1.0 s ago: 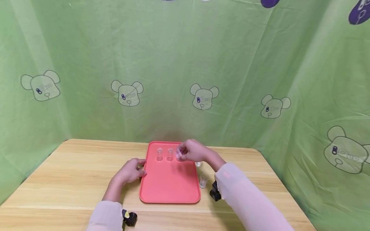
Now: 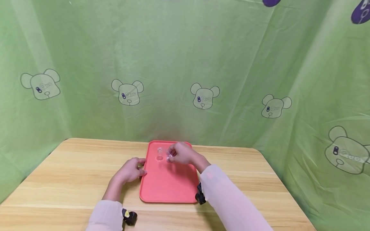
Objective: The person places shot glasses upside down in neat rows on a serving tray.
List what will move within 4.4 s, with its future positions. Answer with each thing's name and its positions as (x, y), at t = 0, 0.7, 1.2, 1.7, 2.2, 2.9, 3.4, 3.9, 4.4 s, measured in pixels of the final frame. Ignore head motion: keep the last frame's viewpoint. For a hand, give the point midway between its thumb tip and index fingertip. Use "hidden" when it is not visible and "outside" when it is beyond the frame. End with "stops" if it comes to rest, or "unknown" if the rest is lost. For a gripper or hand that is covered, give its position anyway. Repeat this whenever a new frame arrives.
clear shot glass: (169, 156) (163, 157) (161, 160) (161, 161) stops
right hand: (177, 158) (175, 158) (171, 158) (169, 160) (167, 161) (168, 161) (174, 158) (183, 153) (194, 150)

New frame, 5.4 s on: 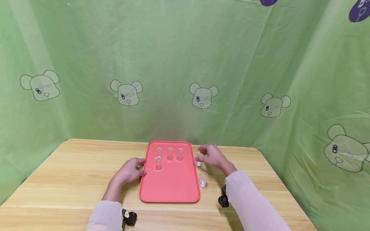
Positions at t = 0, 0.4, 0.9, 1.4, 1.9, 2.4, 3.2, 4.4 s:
clear shot glass: (199, 161) (199, 161) (199, 160) (199, 160) (200, 161) (201, 160) (196, 153) (180, 151)
right hand: (205, 153) (205, 157) (205, 160) (206, 161) (207, 163) (208, 163) (203, 154) (191, 152)

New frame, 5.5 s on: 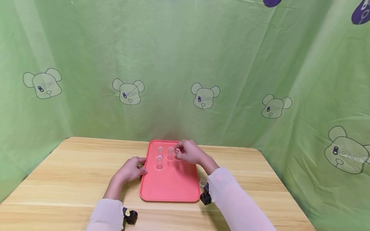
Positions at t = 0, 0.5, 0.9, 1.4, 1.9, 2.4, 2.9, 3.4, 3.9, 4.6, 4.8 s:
clear shot glass: (175, 153) (172, 156) (172, 158) (172, 161) stops
right hand: (186, 154) (183, 155) (183, 156) (182, 158) (182, 159) (184, 155) (192, 154) (209, 161) (216, 172) (214, 184) (212, 184)

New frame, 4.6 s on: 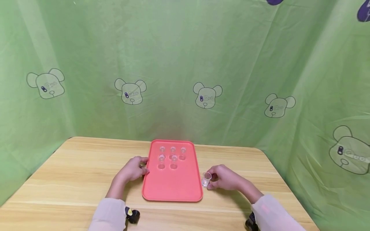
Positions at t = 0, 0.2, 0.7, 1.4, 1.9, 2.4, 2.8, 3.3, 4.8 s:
clear shot glass: (206, 179) (206, 179) (206, 180) (207, 173) (203, 167) (200, 165) (197, 161) (191, 156) (186, 158)
right hand: (216, 184) (214, 184) (214, 184) (214, 177) (210, 170) (207, 166) (205, 161) (202, 158) (193, 156)

